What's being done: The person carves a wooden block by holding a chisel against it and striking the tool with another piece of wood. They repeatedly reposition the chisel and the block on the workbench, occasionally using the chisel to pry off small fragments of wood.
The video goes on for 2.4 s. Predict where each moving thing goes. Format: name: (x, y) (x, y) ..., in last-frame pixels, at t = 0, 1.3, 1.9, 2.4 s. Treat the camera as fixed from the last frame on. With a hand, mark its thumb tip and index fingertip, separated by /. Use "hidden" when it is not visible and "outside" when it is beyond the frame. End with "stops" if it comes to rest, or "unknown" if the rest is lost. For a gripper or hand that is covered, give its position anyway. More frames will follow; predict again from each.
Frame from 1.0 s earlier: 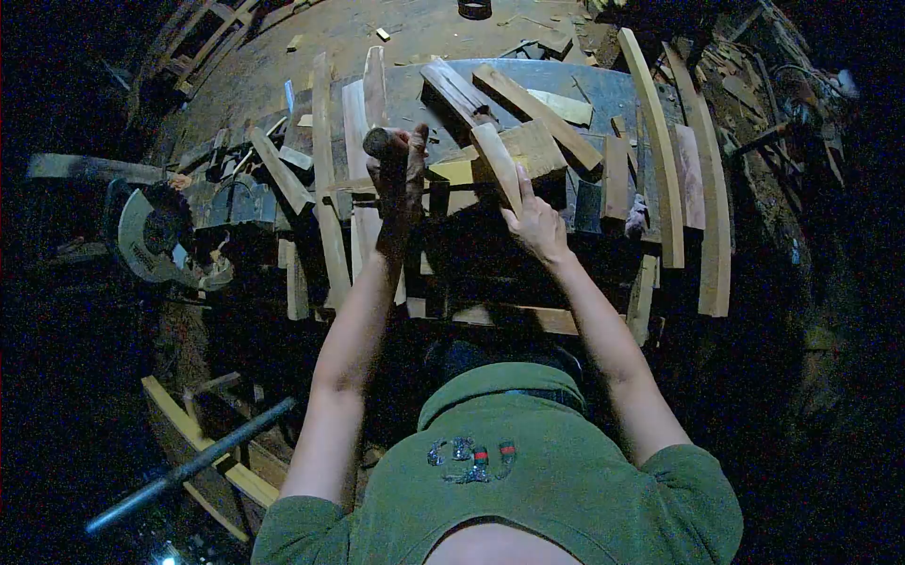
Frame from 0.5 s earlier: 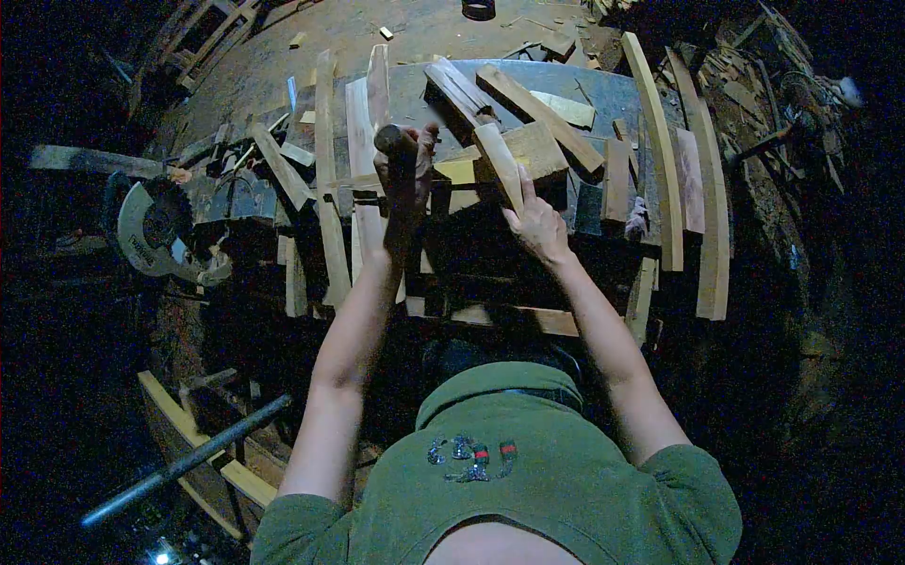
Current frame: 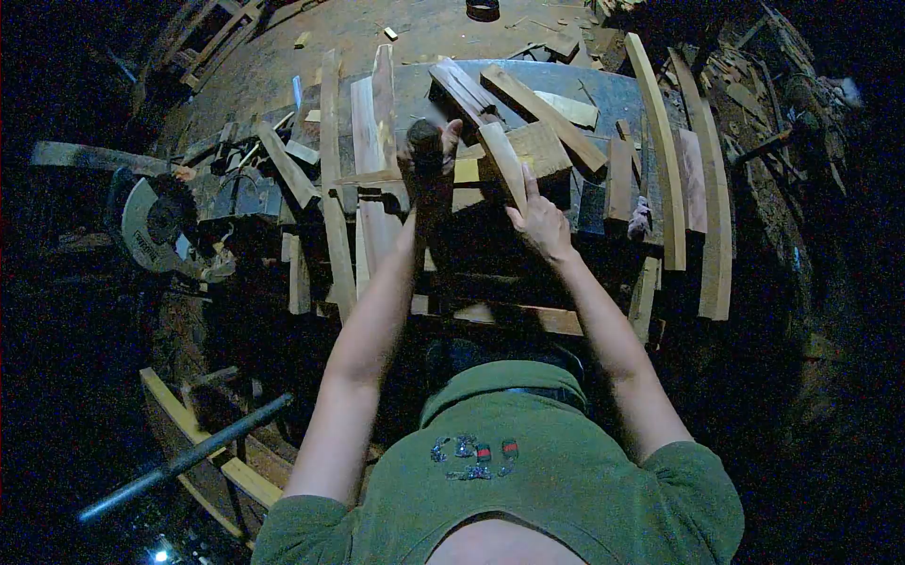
chisel with dark wooden handle: (428, 161) (443, 165) (420, 152) (373, 146)
pale wooden striking stick: (505, 164) (409, 98) (497, 156) (498, 166)
left hand: (451, 126)/(442, 141) (466, 126)/(459, 130) (444, 123)/(440, 142) (374, 116)/(373, 126)
right hand: (509, 212)/(531, 165) (472, 177)/(475, 142) (503, 194)/(524, 156) (503, 211)/(523, 165)

